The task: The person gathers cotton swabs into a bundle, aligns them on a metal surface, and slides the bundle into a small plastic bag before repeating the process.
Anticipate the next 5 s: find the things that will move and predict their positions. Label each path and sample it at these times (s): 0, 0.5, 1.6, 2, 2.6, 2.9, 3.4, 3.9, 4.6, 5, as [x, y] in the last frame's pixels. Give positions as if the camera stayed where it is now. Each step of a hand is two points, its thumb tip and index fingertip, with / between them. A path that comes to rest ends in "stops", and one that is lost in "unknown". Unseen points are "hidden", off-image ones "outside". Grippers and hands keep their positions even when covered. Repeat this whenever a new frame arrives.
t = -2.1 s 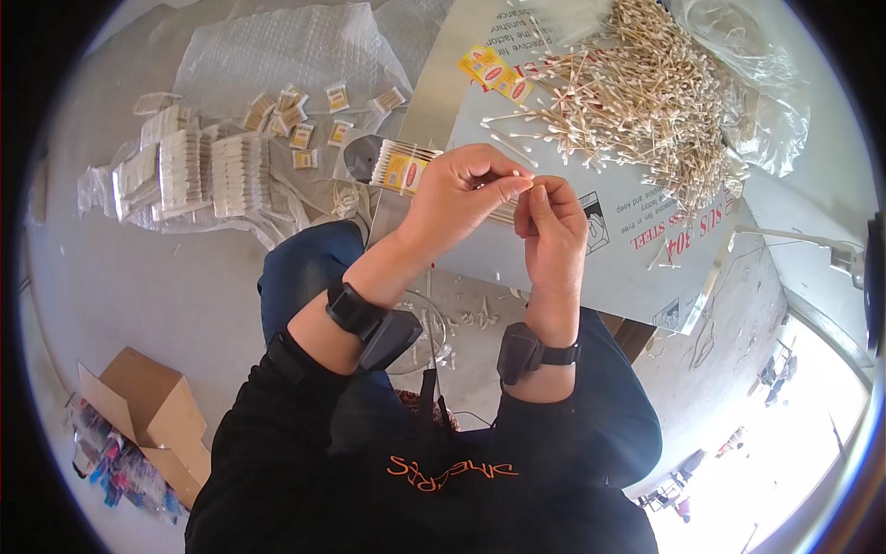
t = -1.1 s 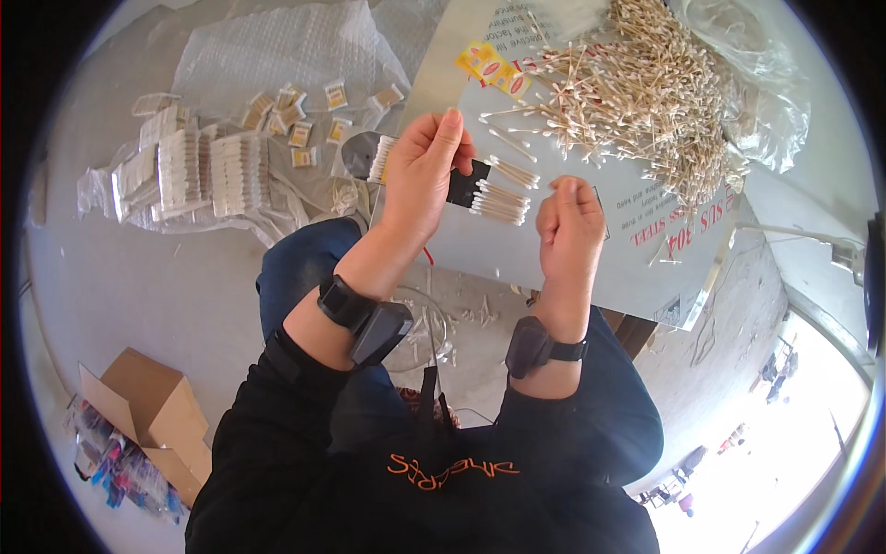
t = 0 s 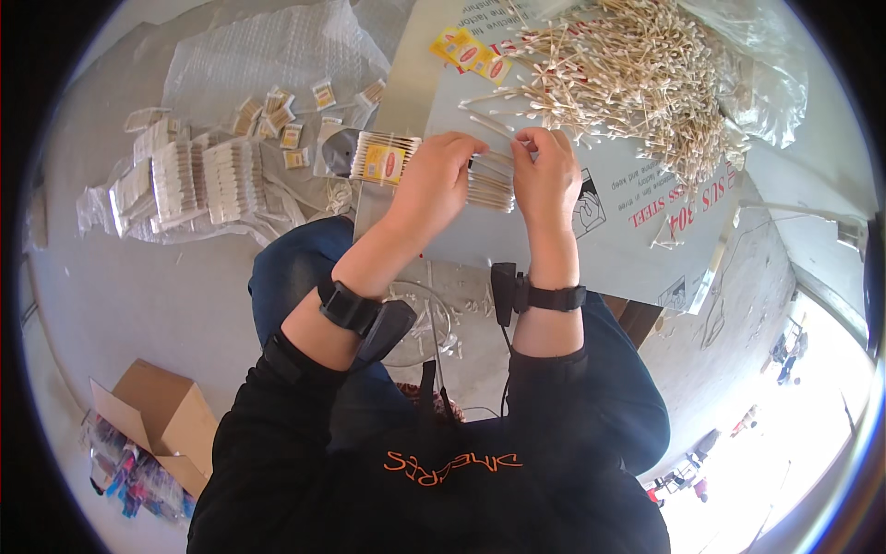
wooden cotton swab: [494, 127] [502, 148] [496, 155] hidden hidden hidden hidden hidden hidden hidden
left hand: [464, 154]/[479, 147] [464, 147]/[477, 137] [470, 169]/[474, 162] [470, 169]/[472, 161] [481, 195]/[499, 152] [472, 206]/[505, 146] [457, 163]/[480, 146] [455, 161]/[469, 159] [462, 167]/[486, 150] [478, 172]/[494, 155]
right hand: [518, 145]/[522, 144] [526, 159]/[530, 158] [521, 165]/[527, 160] [518, 183]/[523, 176] [542, 175]/[543, 166] [547, 187]/[545, 179] [496, 265]/[489, 261] [515, 198]/[519, 191] [581, 196]/[578, 191] [548, 199]/[548, 198]

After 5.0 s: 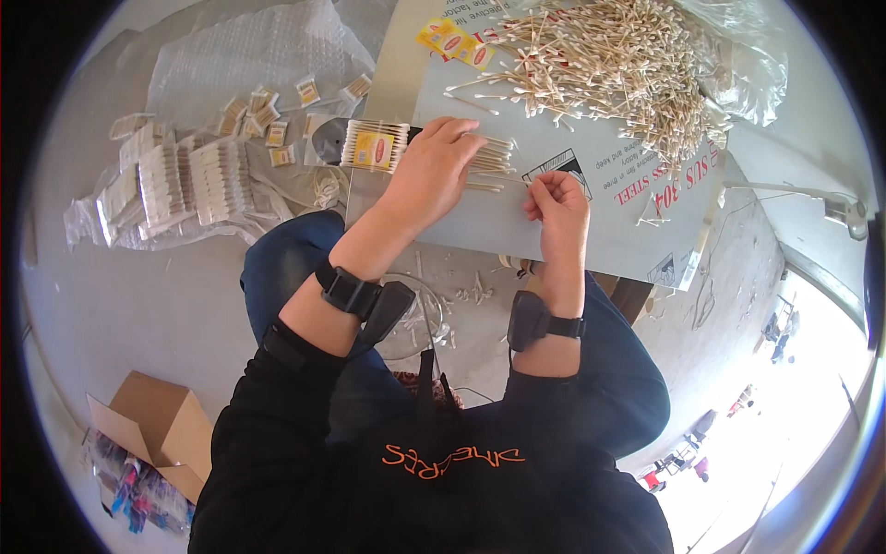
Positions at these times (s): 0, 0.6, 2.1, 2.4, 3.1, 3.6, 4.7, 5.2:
left hand: [466, 156]/[480, 139] [476, 176]/[476, 170] [463, 172]/[464, 170] [463, 173]/[463, 170] [467, 166]/[473, 158] [463, 172]/[470, 160] [453, 168]/[459, 162] [457, 168]/[458, 164]
right hand: [535, 181]/[535, 180] [580, 187]/[579, 183] [509, 187]/[514, 182] [505, 187]/[512, 184] [510, 184]/[516, 176] [506, 183]/[512, 181] stops

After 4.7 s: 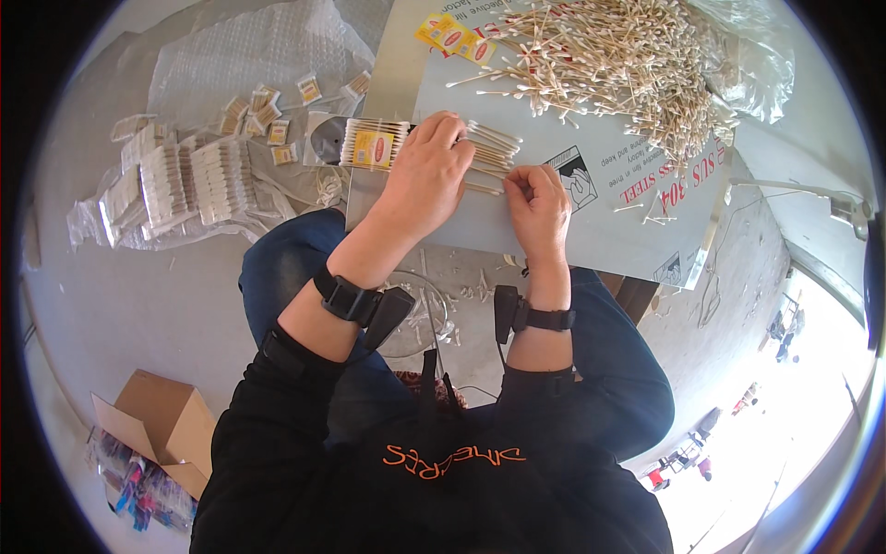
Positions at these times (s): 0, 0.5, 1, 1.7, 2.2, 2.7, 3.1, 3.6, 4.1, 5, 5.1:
bundle of cotton swabs: [490, 152] [490, 151] [491, 158] [478, 169] [467, 161] [466, 160] [459, 156] stops
left hand: [455, 166]/[461, 160] [459, 166]/[459, 163] [473, 136]/[473, 121] [441, 128]/[470, 111] [427, 121]/[460, 103] [420, 117]/[448, 94] [423, 113]/[458, 92] [425, 117]/[460, 93] [427, 115]/[459, 91] [419, 174]/[430, 164] [420, 174]/[430, 164]
right hand: [509, 185]/[513, 182] [507, 185]/[511, 181] [515, 159]/[519, 139] [519, 156]/[507, 137] [515, 137]/[493, 126] [470, 168]/[499, 135] [458, 177]/[478, 131] [458, 174]/[481, 126] [450, 175]/[479, 127] [459, 170]/[476, 127] [459, 170]/[476, 127]

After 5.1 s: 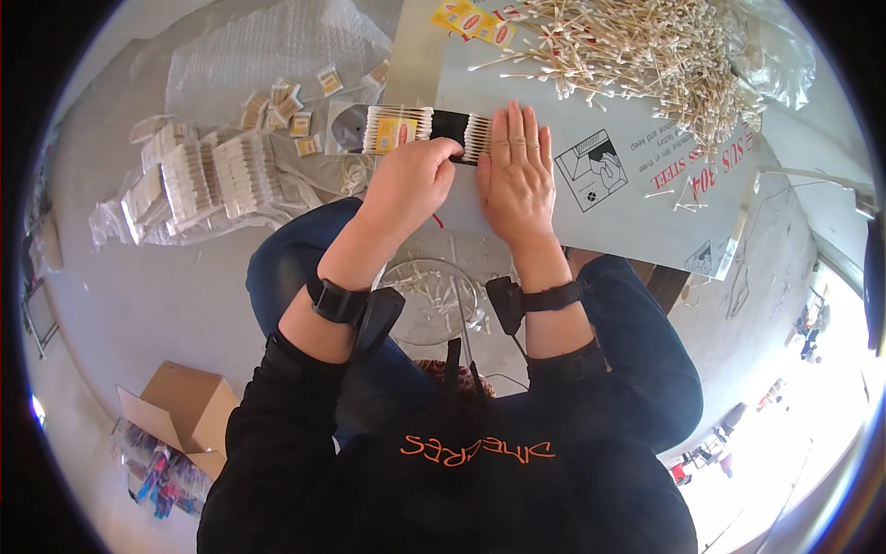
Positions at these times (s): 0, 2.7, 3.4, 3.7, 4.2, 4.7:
bundle of cotton swabs: [480, 138] [470, 138] [434, 132] [432, 133] [434, 133] [408, 129]
left hand: [445, 160]/[455, 149] [406, 115]/[400, 78] [401, 112]/[400, 79] [406, 116]/[398, 81] [397, 110]/[396, 86] [347, 101]/[381, 80]
right hand: [486, 155]/[501, 112] [477, 156]/[492, 112] [433, 149]/[442, 102] [448, 140]/[460, 96] [457, 119]/[466, 85] [436, 115]/[439, 85]

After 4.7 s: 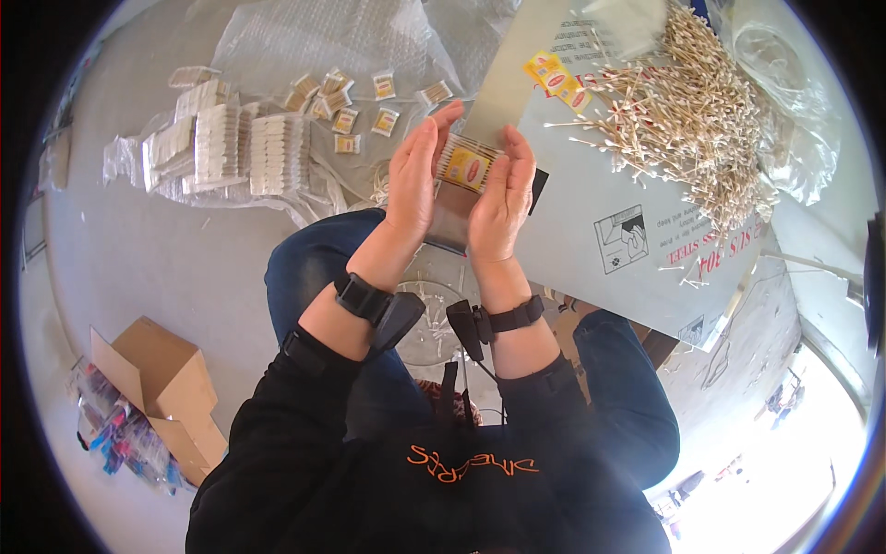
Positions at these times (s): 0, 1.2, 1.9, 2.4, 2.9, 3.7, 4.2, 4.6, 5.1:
wooden cotton swab: hidden [577, 167] [565, 163] [562, 169] [555, 171] [553, 167] [557, 209] [559, 210] [551, 207]
left hand: [423, 123]/[455, 111] [534, 171]/[546, 158] [540, 192]/[542, 183] [553, 140]/[568, 145] [554, 142]/[568, 150] [535, 125]/[539, 126] [443, 67]/[436, 62] [516, 112]/[513, 108] [544, 165]/[567, 167]
right hand: [500, 159]/[507, 131] [569, 210]/[576, 199] [570, 185]/[578, 185] [558, 191]/[558, 191] [546, 191]/[547, 191] [550, 192]/[553, 191] [575, 196]/[576, 195] [575, 231]/[580, 228] [562, 228]/[569, 213]

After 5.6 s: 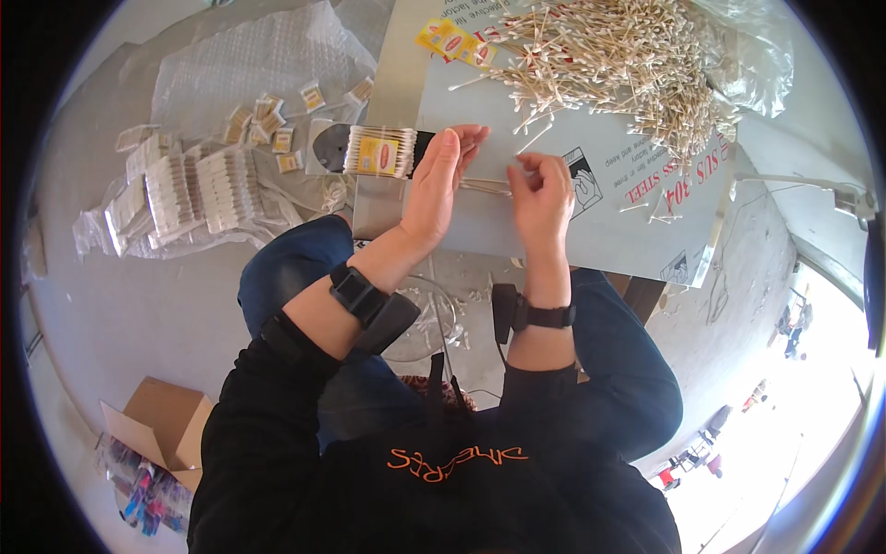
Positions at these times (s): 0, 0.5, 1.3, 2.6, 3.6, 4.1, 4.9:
wooden cotton swab: [534, 138] [516, 161] [488, 174] hidden hidden hidden hidden
wooden cotton swab: hidden [532, 120] [508, 130] [491, 169] hidden hidden hidden
right hand: [508, 177]/[516, 161] [520, 166]/[526, 160] [526, 159]/[532, 158] [541, 119]/[549, 132] [531, 121]/[540, 129] [505, 164]/[509, 160] [533, 120]/[541, 121]

